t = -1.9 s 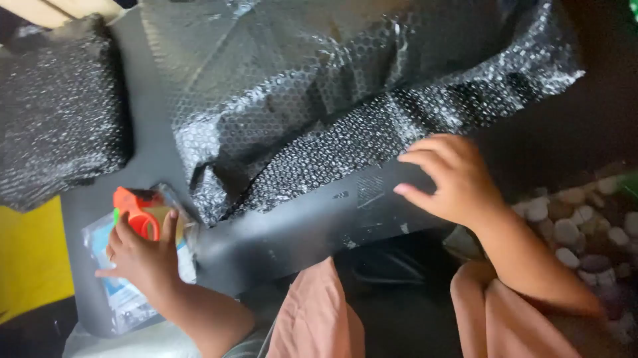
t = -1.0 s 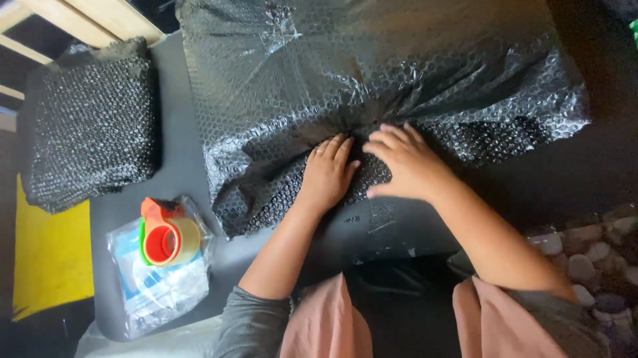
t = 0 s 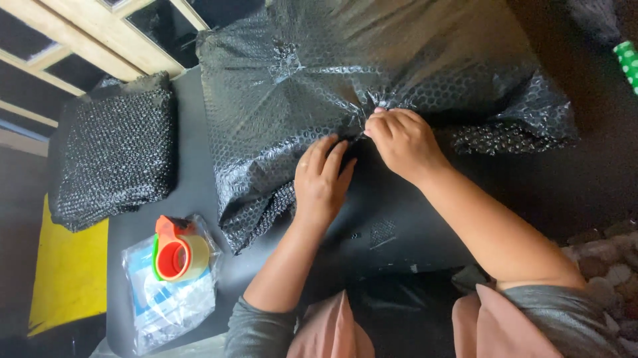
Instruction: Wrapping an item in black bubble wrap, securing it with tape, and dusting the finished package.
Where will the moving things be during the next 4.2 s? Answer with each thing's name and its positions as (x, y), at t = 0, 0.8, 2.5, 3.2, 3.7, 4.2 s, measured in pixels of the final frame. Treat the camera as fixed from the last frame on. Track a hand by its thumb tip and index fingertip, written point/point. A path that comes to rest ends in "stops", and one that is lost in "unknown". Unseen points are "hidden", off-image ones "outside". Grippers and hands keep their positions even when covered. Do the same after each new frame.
large black bubble-wrapped package: (369, 85) (362, 73) (370, 77) (356, 84) (353, 85) (346, 83)
strip of clear tape: hidden hidden hidden (361, 115) (350, 126) (401, 123)
left hand: (355, 157)/(347, 141) (378, 160)/(377, 150) (352, 156)/(360, 143) (340, 159)/(348, 153) (338, 167)/(346, 157) (217, 207)/(205, 187)
right hand: (370, 122)/(372, 130) (374, 149)/(356, 121) unknown

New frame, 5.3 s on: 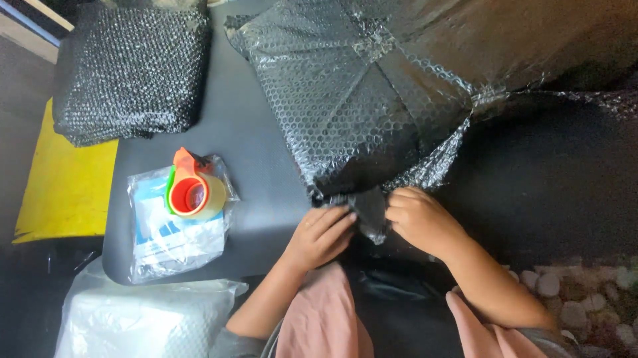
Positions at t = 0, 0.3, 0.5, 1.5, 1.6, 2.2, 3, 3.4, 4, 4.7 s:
large black bubble-wrapped package: (439, 65) (437, 69) (442, 66) (448, 57) (451, 58) (443, 59) (459, 64) (467, 62) (437, 67) (414, 71)
left hand: (349, 231)/(354, 217) (360, 213)/(362, 189) (347, 200)/(348, 182) (324, 171)/(319, 168) (323, 170)/(318, 168) (326, 173)/(319, 169) (316, 177)/(308, 176) (317, 177)/(310, 176) (322, 182)/(313, 178) (316, 183)/(310, 177)
right hand: (394, 215)/(385, 218) (384, 221)/(379, 227) (349, 202)/(352, 207) (405, 170)/(398, 172) (392, 166)/(382, 169) (356, 177)/(365, 172) outside outside (604, 193)/(621, 189) (320, 171)/(325, 172)

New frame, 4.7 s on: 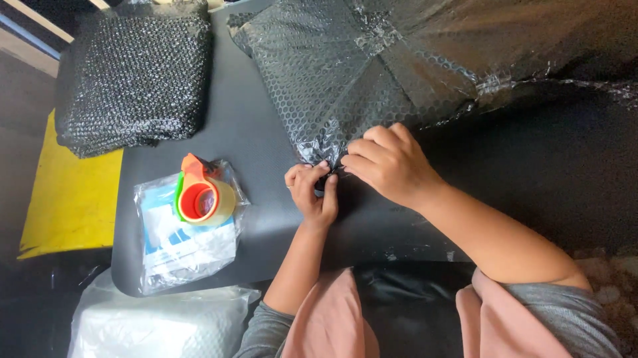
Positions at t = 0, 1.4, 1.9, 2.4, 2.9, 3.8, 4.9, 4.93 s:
large black bubble-wrapped package: (434, 55) (424, 57) (419, 69) (426, 72) (426, 73) stops
strip of clear tape: (336, 161) (287, 126) stops
left hand: (335, 175)/(329, 169) (292, 170)/(277, 150) (432, 239)/(444, 208) (478, 218)/(484, 214) (471, 259)/(464, 260) (498, 254)/(505, 236) (541, 243)/(520, 194) (540, 244)/(520, 194)
right hand: (341, 160)/(347, 161) (578, 176)/(625, 147) (512, 283)/(501, 260) (516, 240)/(507, 240) (458, 253)/(457, 201) (503, 196)/(530, 211) outside outside

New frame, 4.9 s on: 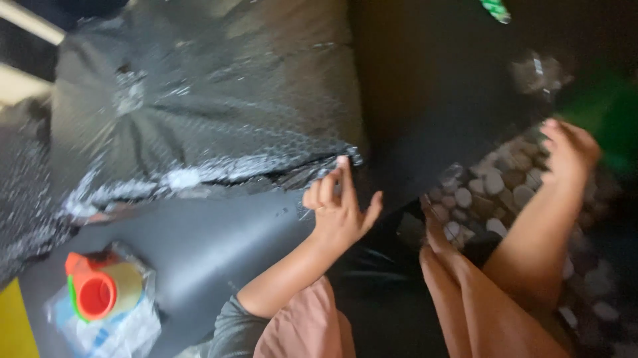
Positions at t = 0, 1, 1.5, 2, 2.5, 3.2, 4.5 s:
large black bubble-wrapped package: (209, 99) (197, 94) (201, 94) (205, 92) (200, 112) (187, 139) (245, 114)
strip of clear tape: hidden (319, 167) (327, 166) (338, 156) (338, 156) hidden hidden
left hand: (382, 192)/(342, 161) (386, 205)/(368, 188) (376, 202)/(372, 174) (366, 199)/(343, 165) (284, 244)/(253, 219) (278, 269)/(190, 255) (165, 226)/(101, 216)
right hand: (549, 122)/(549, 121) (306, 159)/(312, 159) (315, 159)/(310, 121) (326, 130)/(337, 102) (344, 165)/(346, 162) (325, 51)/(335, 76) (283, 213)/(275, 205)

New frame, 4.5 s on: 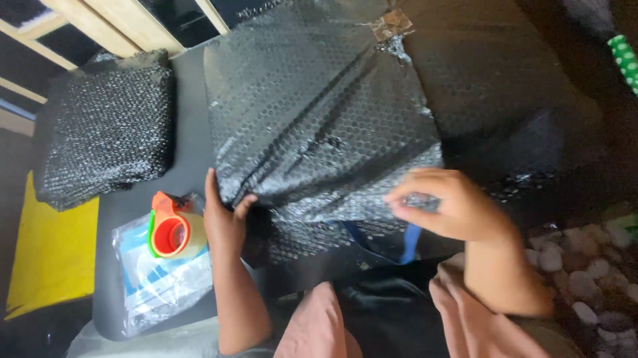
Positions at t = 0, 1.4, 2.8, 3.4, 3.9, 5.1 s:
large black bubble-wrapped package: (369, 114) (372, 118) (377, 117) (377, 125) (380, 122) (378, 118)
left hand: (255, 194)/(207, 168) (297, 196)/(298, 185) (362, 216)/(361, 215) (353, 213)/(354, 212) (333, 223)/(326, 234) (383, 206)/(379, 183)
right hand: (393, 215)/(387, 205) (387, 192)/(379, 177) (508, 120)/(519, 127) (483, 171)/(467, 162) (430, 189)/(429, 185) (403, 182)/(402, 162)

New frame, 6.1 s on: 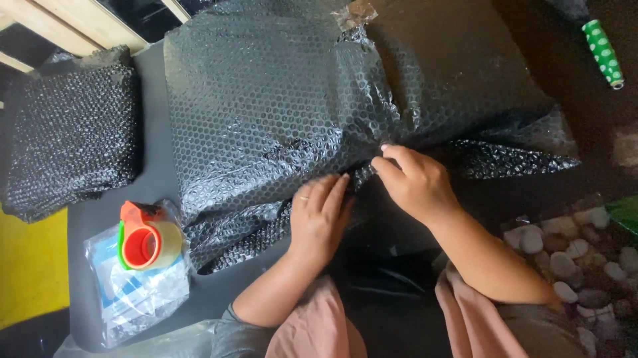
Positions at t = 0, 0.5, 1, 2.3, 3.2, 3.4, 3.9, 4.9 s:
large black bubble-wrapped package: (344, 109) (348, 98) (350, 98) (339, 101) (345, 96) (345, 96) (350, 95) (355, 106)
strip of clear tape: hidden hidden hidden (610, 206) (353, 143) (338, 148) (343, 150) (343, 150)
left hand: (353, 196)/(347, 176) (343, 159)/(338, 156) (363, 195)/(362, 170) (353, 185)/(336, 160) (351, 183)/(334, 181) (352, 187)/(334, 183) (213, 217)/(192, 202) (277, 255)/(263, 264)
right hand: (378, 161)/(377, 162) (364, 184)/(353, 170) (368, 168)/(344, 149) (619, 215)/(622, 217) (349, 149)/(355, 127) (337, 162)/(333, 144) (341, 168)/(345, 131) (319, 236)/(306, 238)

